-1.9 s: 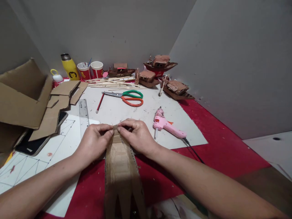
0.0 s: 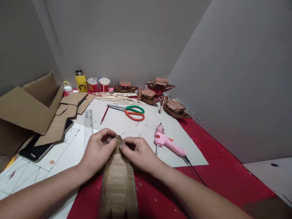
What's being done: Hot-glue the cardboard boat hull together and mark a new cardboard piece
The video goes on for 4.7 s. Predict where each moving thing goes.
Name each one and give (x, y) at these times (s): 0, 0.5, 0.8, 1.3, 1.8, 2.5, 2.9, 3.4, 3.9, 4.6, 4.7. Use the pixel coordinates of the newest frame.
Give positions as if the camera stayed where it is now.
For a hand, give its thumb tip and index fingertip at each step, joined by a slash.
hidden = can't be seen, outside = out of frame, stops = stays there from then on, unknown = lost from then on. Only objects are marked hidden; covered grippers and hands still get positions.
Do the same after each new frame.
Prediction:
cardboard boat hull: (119, 181) (116, 174) (119, 161) (118, 169) (114, 172) (113, 173) (116, 174) (118, 179) (121, 186) stops
left hand: (117, 139)/(118, 139) (113, 129)/(112, 121) (109, 126)/(106, 122) (114, 127)/(112, 129) (121, 137)/(121, 137) (120, 138)/(124, 136) (121, 136)/(124, 136) (122, 141)/(120, 142) (122, 137)/(122, 141) (121, 138)/(120, 145) (121, 139)/(121, 145)
right hand: (122, 147)/(126, 155) (125, 143)/(126, 150) (133, 129)/(132, 134) (127, 136)/(126, 141) (122, 141)/(120, 142) (126, 141)/(122, 142) (124, 140)/(119, 139) (122, 142)/(118, 145) (121, 144)/(117, 148) (124, 151)/(120, 154) (124, 151)/(121, 156)

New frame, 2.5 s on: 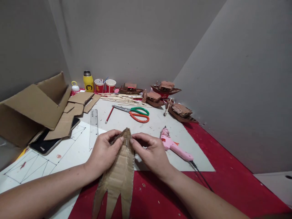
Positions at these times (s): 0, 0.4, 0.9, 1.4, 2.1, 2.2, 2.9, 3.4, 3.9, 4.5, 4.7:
cardboard boat hull: (118, 170) (121, 171) (123, 177) (125, 183) (126, 185) (125, 185) (126, 187) (126, 188) (126, 184) stops
left hand: (126, 137)/(129, 136) (127, 134)/(129, 135) (127, 140)/(126, 140) (128, 136)/(127, 140) (127, 137)/(125, 144) (126, 138)/(126, 144) (125, 139)/(125, 144) (126, 139)/(126, 145) (127, 136)/(127, 141) (124, 133)/(124, 137) (125, 134)/(125, 138)
right hand: (131, 140)/(127, 141) (130, 139)/(124, 138) (127, 140)/(123, 143) (126, 143)/(122, 146) (129, 150)/(125, 153) (129, 150)/(125, 155) (127, 150)/(127, 157) (126, 151)/(126, 158) (127, 147)/(125, 152) (125, 150)/(122, 146) (126, 150)/(127, 153)

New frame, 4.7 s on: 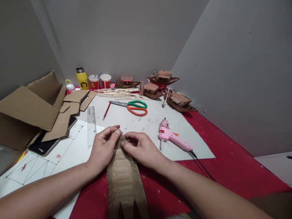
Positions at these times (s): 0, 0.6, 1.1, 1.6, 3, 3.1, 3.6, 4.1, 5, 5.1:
cardboard boat hull: (124, 176) (122, 177) (124, 163) (126, 158) (122, 168) (122, 168) (123, 177) (123, 175) (125, 176) (124, 178)
left hand: (121, 130)/(122, 134) (120, 125)/(124, 132) (116, 122)/(116, 124) (110, 122)/(110, 122) (121, 132)/(123, 131) (121, 132)/(123, 130) (122, 137)/(127, 136) (122, 135)/(123, 136) (122, 139)/(126, 141) (122, 140)/(127, 142)
right hand: (123, 145)/(124, 148) (122, 149)/(123, 151) (127, 136)/(128, 138) (130, 130)/(129, 131) (123, 138)/(120, 137) (125, 136)/(122, 132) (126, 136)/(119, 137) (125, 135)/(123, 133) (124, 137)/(120, 134) (124, 138)/(120, 137)

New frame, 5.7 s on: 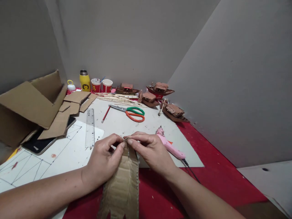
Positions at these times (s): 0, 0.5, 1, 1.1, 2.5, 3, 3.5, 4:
cardboard boat hull: (122, 184) (121, 173) (120, 165) (120, 162) outside hidden outside (139, 186)
left hand: (123, 144)/(125, 147) (128, 144)/(128, 141) (126, 140)/(126, 135) (124, 133)/(124, 129) (93, 149)/(86, 129) (83, 143)/(83, 126) (149, 200)/(126, 152) (126, 152)/(125, 150)
right hand: (127, 140)/(121, 140) (135, 132)/(132, 133) (127, 140)/(123, 139) (129, 136)/(126, 136) (248, 130)/(183, 116) (208, 170)/(147, 150) (142, 173)/(135, 133) (134, 157)/(129, 150)

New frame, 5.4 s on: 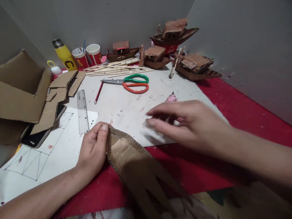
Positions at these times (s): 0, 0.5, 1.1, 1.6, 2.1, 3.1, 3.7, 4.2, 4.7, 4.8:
cardboard boat hull: (137, 167) (115, 170) hidden hidden hidden outside outside outside (80, 181) (92, 171)
pink hot glue gun: (172, 100) (179, 113) hidden hidden hidden (169, 170) (165, 154) (163, 166) (149, 126) (154, 120)
left hand: (108, 125)/(111, 136) (81, 110)/(93, 118) (86, 121)/(91, 134) (90, 125)/(96, 133) (91, 128)/(97, 135) (93, 127)/(97, 132) (94, 128)/(95, 135) (95, 125)/(98, 132) (82, 113)/(85, 121) (79, 112)/(81, 120)
right hand: (148, 123)/(147, 121) (184, 120)/(180, 117) (173, 209)/(142, 187) unknown

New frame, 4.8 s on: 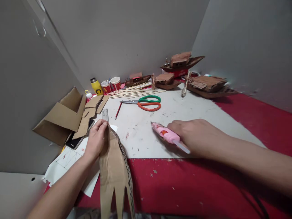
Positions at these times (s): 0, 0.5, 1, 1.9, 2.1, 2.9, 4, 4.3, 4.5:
cardboard boat hull: (114, 167) (132, 168) (137, 166) (136, 169) (136, 169) (136, 170) (132, 167) (132, 171) (131, 173)
pink hot glue gun: (166, 133) (174, 137) stops
left hand: (108, 123)/(109, 128) (123, 125)/(123, 132) (126, 139)/(126, 136) (126, 142)/(132, 139) (126, 142)/(132, 139) (126, 143)/(132, 142) (126, 140)/(131, 140) (127, 144)/(132, 145) (123, 138)/(128, 144)
right hand: (168, 136)/(172, 140) (181, 138)/(183, 131) (137, 140)/(138, 145) (132, 141)/(136, 148) (131, 141)/(136, 149) (130, 142)/(135, 150) (129, 138)/(132, 144) (126, 137)/(128, 140) (127, 137)/(129, 143)

